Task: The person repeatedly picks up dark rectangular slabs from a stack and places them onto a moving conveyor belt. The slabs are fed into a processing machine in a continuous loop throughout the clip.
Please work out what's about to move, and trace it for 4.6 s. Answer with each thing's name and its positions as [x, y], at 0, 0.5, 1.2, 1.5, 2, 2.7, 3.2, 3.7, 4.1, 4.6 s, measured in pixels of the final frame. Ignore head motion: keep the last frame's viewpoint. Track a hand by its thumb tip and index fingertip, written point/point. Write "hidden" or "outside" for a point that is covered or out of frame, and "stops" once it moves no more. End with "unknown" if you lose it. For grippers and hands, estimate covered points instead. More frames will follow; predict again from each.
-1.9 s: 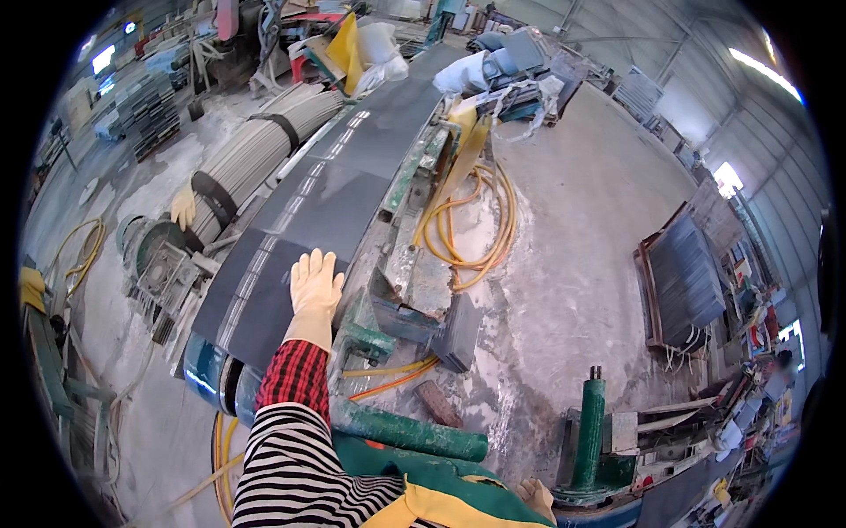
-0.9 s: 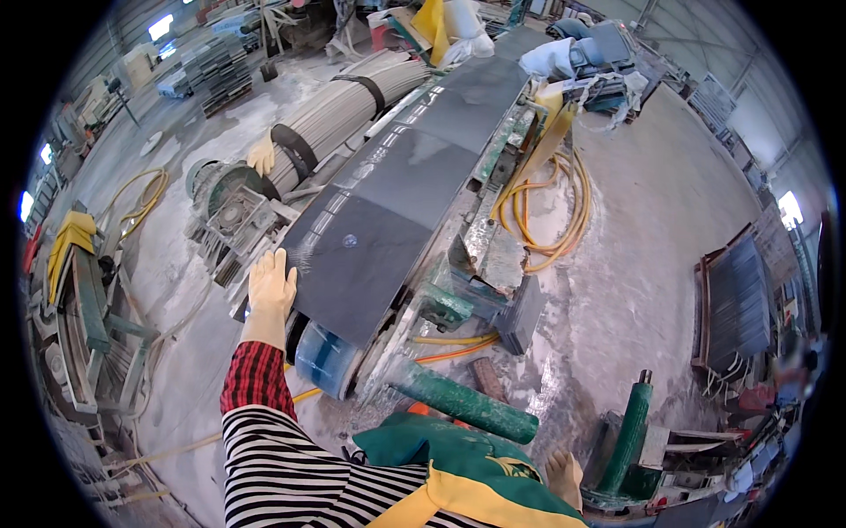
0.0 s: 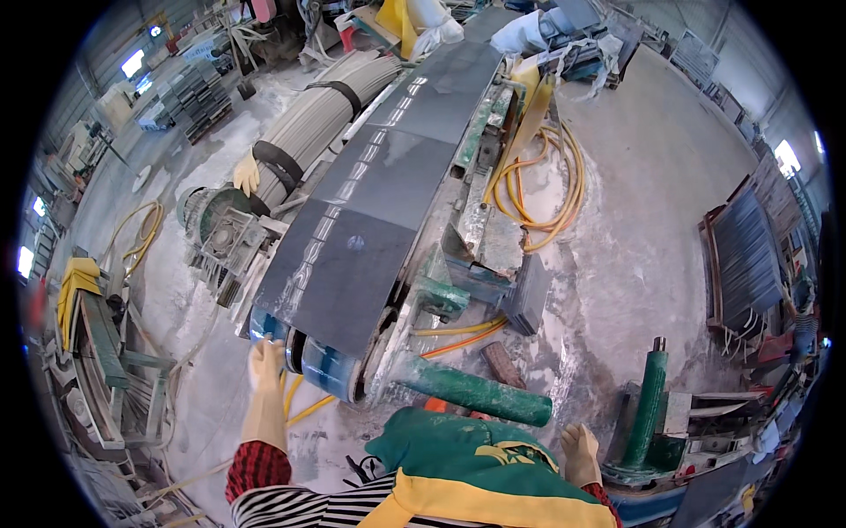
dark rectangular stone slab: [337, 275] [336, 277] [322, 283] [378, 303] [662, 462] outside outside outside [681, 527] [684, 526]
left hand: [271, 337]/[271, 333] [287, 319]/[298, 324] [271, 309]/[284, 290] [283, 341]/[308, 320] [605, 416]/[607, 411] [663, 498]/[660, 491] [655, 490]/[642, 493] [662, 483]/[654, 487] stops
right hand: [581, 427]/[575, 425] [574, 425]/[571, 423] [603, 433]/[599, 430] [590, 410]/[581, 398] [605, 502]/[619, 480] outside outside [634, 526]/[633, 525] stops

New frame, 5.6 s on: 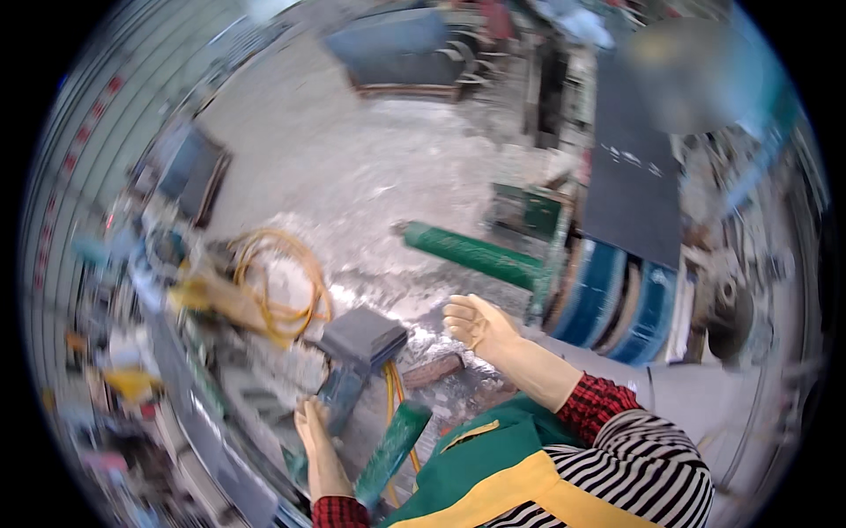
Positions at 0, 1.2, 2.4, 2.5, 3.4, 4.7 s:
left hand: [309, 400]/[309, 396] [247, 435]/[234, 434] [273, 491]/[262, 491] [274, 491]/[263, 491] unknown
right hand: [475, 294]/[458, 297] [440, 305]/[422, 306] [417, 330]/[417, 335] [412, 331]/[415, 337] [419, 339]/[432, 344] [433, 331]/[436, 337]

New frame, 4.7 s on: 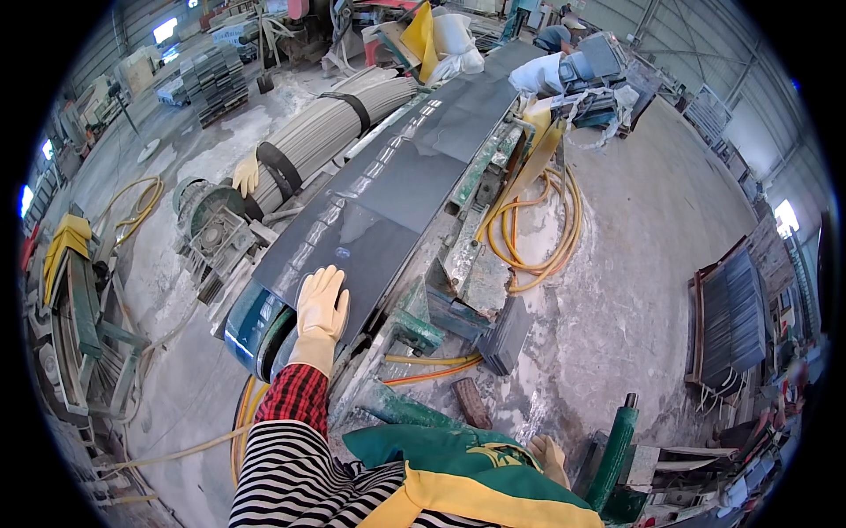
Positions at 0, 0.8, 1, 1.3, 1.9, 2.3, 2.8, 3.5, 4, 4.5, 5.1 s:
dark rectangular stone slab: [338, 259] [338, 259] [338, 259] [338, 259] [338, 259] [326, 279] [323, 261] [299, 292] [582, 473] outside outside
left hand: [344, 293]/[340, 273] [339, 295]/[327, 265] [316, 274]/[293, 250] [350, 247]/[334, 225] [275, 332]/[273, 330] [276, 312]/[288, 316] [257, 283]/[267, 283] [250, 316]/[272, 292] [495, 451]/[518, 430] outside/[597, 524] outside
right hand: [549, 436]/[540, 437] [547, 436]/[543, 439] [553, 439]/[550, 445] [551, 447]/[547, 455] [541, 455]/[536, 458] [540, 448]/[534, 446] [549, 489]/[545, 488] [549, 451]/[546, 444] [593, 478]/[576, 455] outside outside

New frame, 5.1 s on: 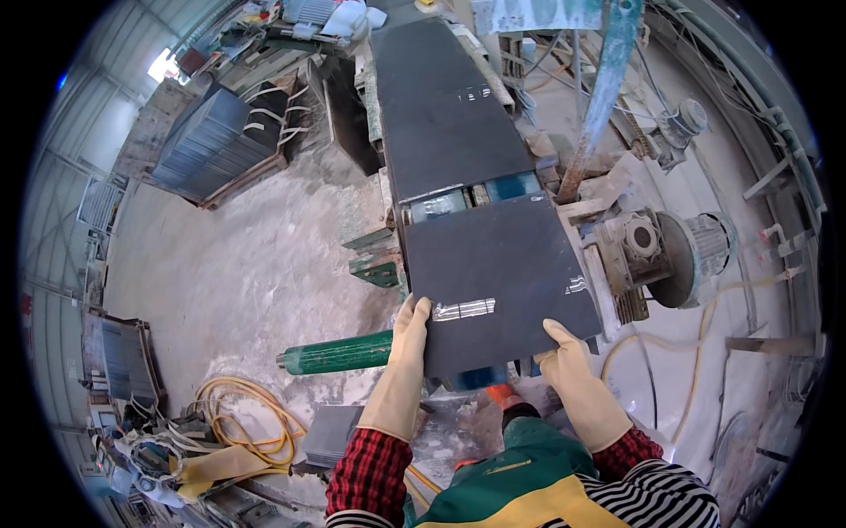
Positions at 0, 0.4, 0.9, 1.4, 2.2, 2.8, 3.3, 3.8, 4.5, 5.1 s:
dark rectangular stone slab: [498, 284] [491, 266] [485, 249] [489, 243] [433, 289] [433, 289] hidden hidden hidden hidden
left hand: [424, 302]/[426, 292] [431, 325]/[450, 337] [425, 301]/[444, 314] [423, 294]/[430, 307] [303, 525]/[299, 519] outside outside unknown
right hand: [547, 324]/[544, 319] [542, 310]/[539, 302] [535, 288]/[534, 281] [540, 285]/[534, 316] [404, 375]/[388, 382] [321, 463]/[318, 473] [369, 389]/[374, 394] [349, 456]/[354, 453] [370, 443]/[379, 438] [372, 443]/[379, 439]

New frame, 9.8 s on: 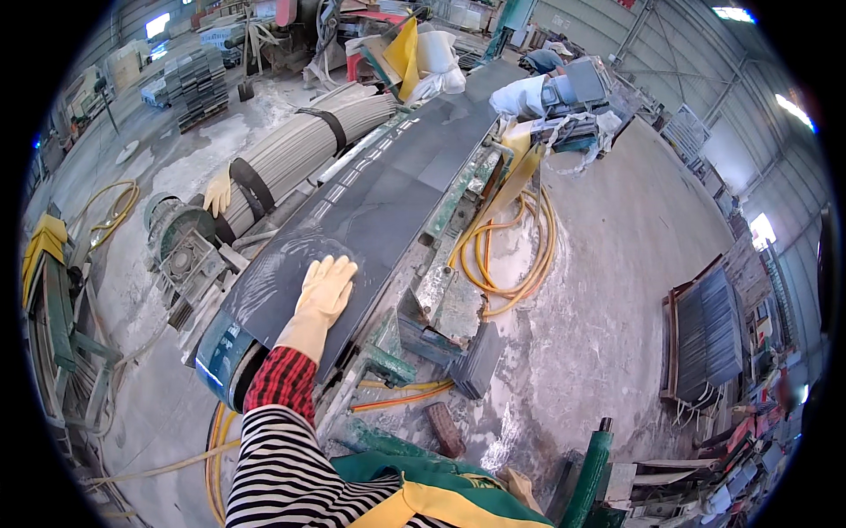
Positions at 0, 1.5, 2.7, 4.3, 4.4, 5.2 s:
dark rectangular stone slab: [304, 293] [308, 310] outside outside stops
left hand: [349, 286]/[350, 267] [269, 301]/[276, 292] outside outside outside [554, 425]/[549, 413]
right hand: [506, 469]/[503, 470] [509, 501]/[507, 498] outside outside outside outside

